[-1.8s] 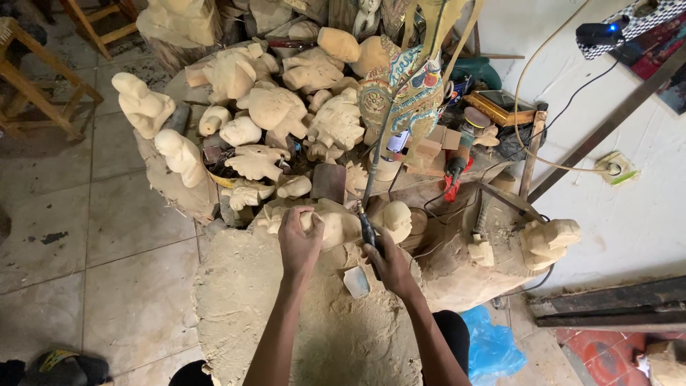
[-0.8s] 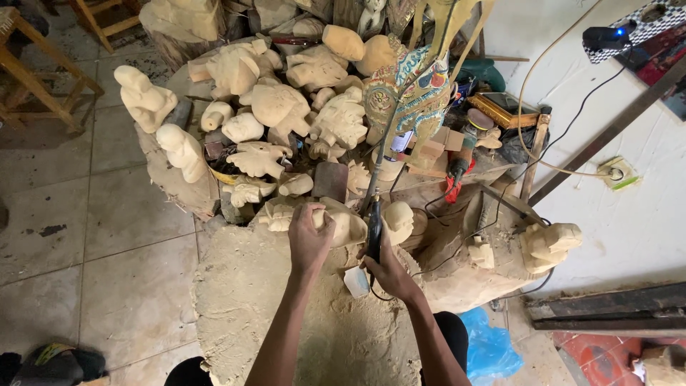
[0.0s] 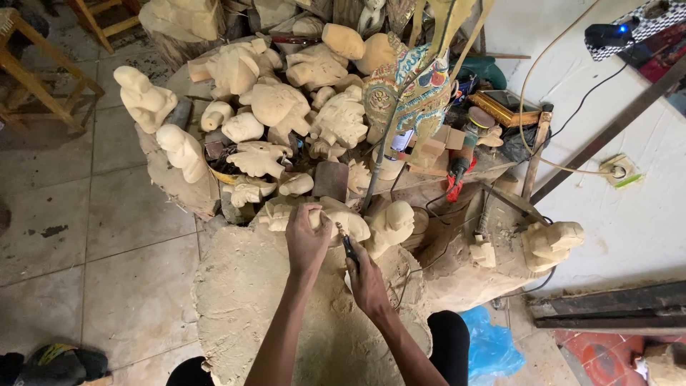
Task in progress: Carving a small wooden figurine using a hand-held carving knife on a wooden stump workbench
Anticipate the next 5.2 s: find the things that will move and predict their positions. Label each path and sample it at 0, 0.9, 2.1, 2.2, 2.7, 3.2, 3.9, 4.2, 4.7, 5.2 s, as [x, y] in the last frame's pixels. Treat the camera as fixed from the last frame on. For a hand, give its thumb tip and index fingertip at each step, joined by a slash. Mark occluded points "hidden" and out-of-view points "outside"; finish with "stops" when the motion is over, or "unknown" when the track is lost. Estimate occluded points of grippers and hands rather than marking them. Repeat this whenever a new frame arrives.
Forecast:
black corded rotary carving tool: [352, 253] [358, 251] [370, 242] [370, 243] [367, 244] [366, 244] [356, 255] stops
right hand: [344, 264]/[345, 243] [353, 260]/[355, 242] [363, 248]/[363, 233] [365, 247]/[363, 232] [361, 250]/[360, 238] [362, 253]/[361, 238] [346, 263]/[351, 248] [348, 263]/[349, 253] [348, 266]/[348, 262] [351, 262]/[352, 252]

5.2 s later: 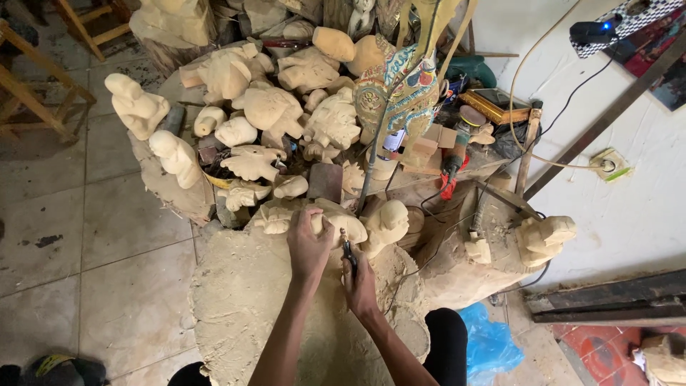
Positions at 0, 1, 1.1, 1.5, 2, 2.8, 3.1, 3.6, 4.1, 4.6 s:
pale wooden figurine: [337, 227] [337, 226] [338, 226] [336, 232] [332, 248] [327, 258] [329, 260] [329, 257] [328, 249] [332, 251]
black corded rotary carving tool: [349, 256] [349, 254] [347, 257] [362, 261] [366, 259] [353, 264] [355, 264] [364, 261] stops
left hand: [324, 221]/[320, 212] [323, 221]/[319, 212] [327, 222]/[321, 211] [333, 228]/[327, 204] [333, 231]/[329, 212] [328, 225]/[326, 212] [329, 231]/[322, 210] [337, 235]/[329, 218] [328, 222]/[325, 206] [334, 224]/[329, 208]
right hand: [347, 262]/[348, 252] [346, 260]/[347, 249] [344, 262]/[346, 248] [357, 268]/[359, 259] [355, 260]/[357, 251] [351, 265]/[352, 254] [352, 265]/[353, 253] [359, 266]/[359, 262] [362, 261]/[362, 251] [357, 265]/[358, 256]

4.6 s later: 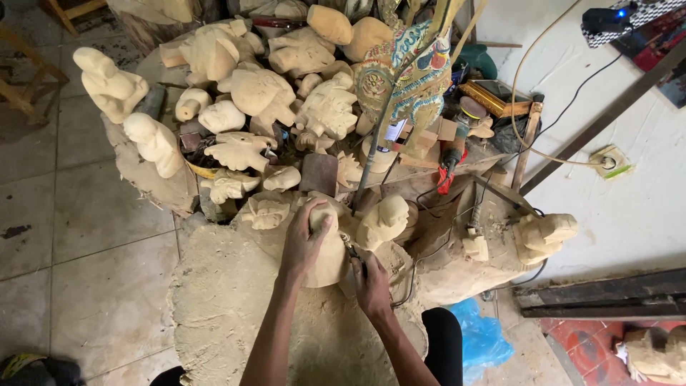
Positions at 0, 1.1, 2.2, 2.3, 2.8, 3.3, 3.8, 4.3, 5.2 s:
pale wooden figurine: [327, 249] [324, 247] [324, 243] [325, 243] [326, 244] [327, 245] [327, 246] [325, 237] [324, 232]
left hand: [329, 220]/[324, 203] [326, 211]/[322, 195] [323, 206]/[320, 194] [323, 205]/[320, 193] [323, 208]/[320, 195] [325, 211]/[320, 197] [327, 215]/[323, 199] [334, 225]/[326, 201] [336, 232]/[329, 208]

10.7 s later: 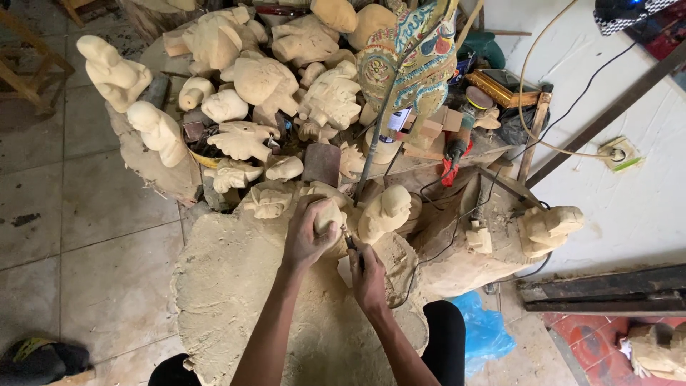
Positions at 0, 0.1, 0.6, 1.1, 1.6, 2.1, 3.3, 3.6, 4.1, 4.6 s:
pale wooden figurine: [327, 220] [328, 221] [328, 225] [328, 230] [329, 233] stops
left hand: [336, 223]/[331, 200] [337, 216]/[332, 201] [337, 206]/[331, 192] [329, 199]/[329, 191] stops

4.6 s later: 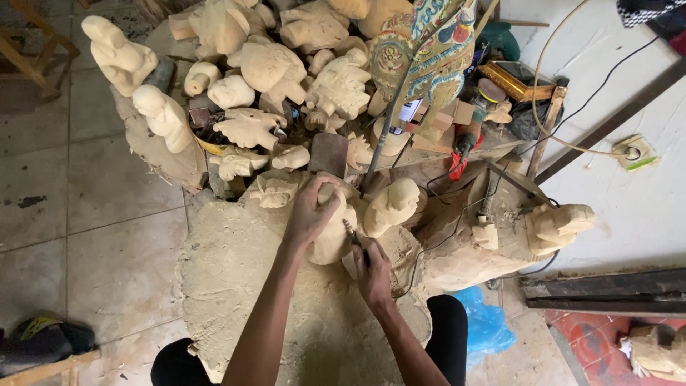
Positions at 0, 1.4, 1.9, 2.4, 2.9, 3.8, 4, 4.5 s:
black corded rotary carving tool: [358, 246] [366, 245] [373, 244] [359, 251] stops
left hand: [338, 195]/[338, 185] [311, 196]/[307, 185] [339, 210]/[331, 198] [327, 222]/[307, 210] [329, 238]/[309, 211] [333, 231]/[310, 207] stops
right hand: [354, 248]/[355, 241] [360, 246]/[364, 230] [366, 244]/[368, 231] [354, 252]/[351, 244] [353, 251]/[351, 243] [352, 251]/[351, 244] stops

